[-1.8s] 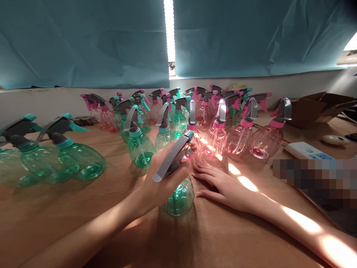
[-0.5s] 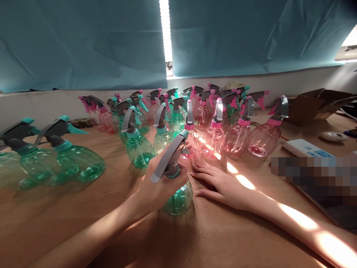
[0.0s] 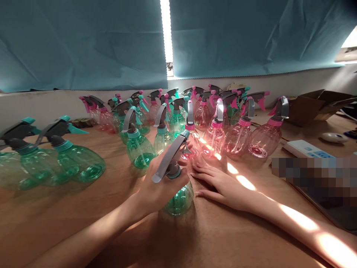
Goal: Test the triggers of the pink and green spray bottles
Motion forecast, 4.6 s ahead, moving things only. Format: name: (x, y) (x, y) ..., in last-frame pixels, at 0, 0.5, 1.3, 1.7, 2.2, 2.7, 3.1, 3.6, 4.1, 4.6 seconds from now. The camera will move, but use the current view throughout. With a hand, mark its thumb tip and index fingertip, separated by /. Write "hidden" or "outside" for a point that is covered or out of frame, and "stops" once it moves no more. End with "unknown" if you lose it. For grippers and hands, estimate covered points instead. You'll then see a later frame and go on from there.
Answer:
green spray bottle: (177, 184) (178, 184) (178, 183) (177, 181) (139, 194) (107, 174) (113, 160) (112, 158) (109, 153) (109, 153)
green spray bottle: (138, 145) (138, 145) (138, 145) (138, 145) (138, 145) (138, 145) (138, 145) (138, 152) (136, 162) (156, 195)
left hand: (187, 170)/(191, 150) (189, 171)/(192, 145) (189, 167)/(191, 145) (191, 168)/(186, 146) (144, 193)/(132, 155) (96, 173)/(97, 163) (104, 158)/(102, 143) (99, 160)/(94, 144) (91, 191)/(93, 167) (171, 176)/(158, 145)
right hand: (198, 196)/(189, 175) (198, 196)/(189, 174) (197, 196)/(189, 175) (197, 207)/(187, 177) (144, 222)/(146, 187) (120, 180)/(132, 161) (131, 157)/(144, 139) (127, 158)/(143, 140) (127, 170)/(138, 152) (150, 214)/(164, 188)

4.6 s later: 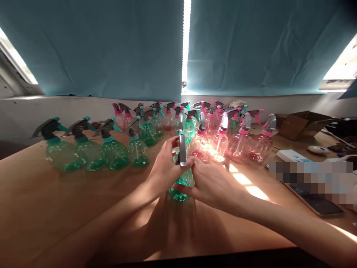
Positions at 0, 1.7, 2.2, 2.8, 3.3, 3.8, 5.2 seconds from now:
green spray bottle: (181, 173) (193, 164) stops
left hand: (194, 158)/(183, 139) (199, 151)/(200, 149) (199, 151)/(202, 143) (200, 150)/(202, 146) (199, 151)/(203, 143) (201, 150)/(202, 145) (198, 151)/(196, 152)
right hand: (176, 186)/(184, 171) (205, 184)/(199, 170) stops

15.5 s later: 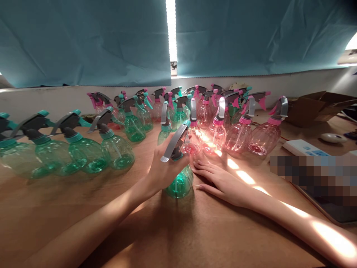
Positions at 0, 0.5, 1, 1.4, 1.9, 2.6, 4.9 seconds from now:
green spray bottle: (178, 170) (178, 170) (177, 172) (179, 170) (177, 172) (138, 166) (143, 144)
left hand: (186, 153)/(191, 138) (187, 154)/(189, 139) (186, 156)/(187, 148) (187, 152)/(188, 141) (186, 152)/(187, 139) (140, 148)/(136, 137) (123, 147)/(107, 154)
right hand: (198, 188)/(189, 173) (198, 188)/(190, 172) (198, 188)/(189, 172) (198, 188)/(189, 172) (195, 188)/(189, 167) (132, 176)/(137, 157) (135, 148)/(144, 140)

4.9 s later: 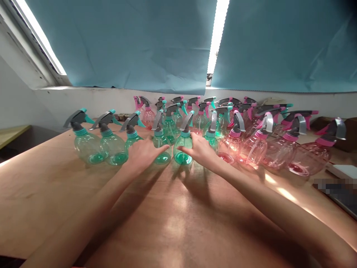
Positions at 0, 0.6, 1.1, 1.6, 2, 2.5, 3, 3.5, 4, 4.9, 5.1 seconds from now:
green spray bottle: (211, 141) (211, 141) (209, 143) (222, 164) (250, 181) (246, 180) (248, 177) (245, 176) (246, 175) (235, 168) (235, 167)
left hand: (170, 144)/(155, 149) (163, 153)/(148, 145) (200, 190)/(197, 177) (232, 164)/(217, 141) (260, 160)/(253, 152) (250, 161)/(251, 155) (246, 161)/(247, 161) (248, 160)/(249, 159) (248, 160)/(249, 159) (237, 152)/(237, 151) (238, 153)/(237, 151)
right hand: (178, 147)/(185, 141) (194, 150)/(197, 141) (202, 147)/(211, 132) (215, 170)/(220, 152) (247, 197)/(244, 170) (246, 181)/(237, 174) (239, 184)/(229, 179) (240, 184)/(228, 176) (242, 186)/(230, 178) (242, 187)/(229, 174) (241, 187)/(229, 175)

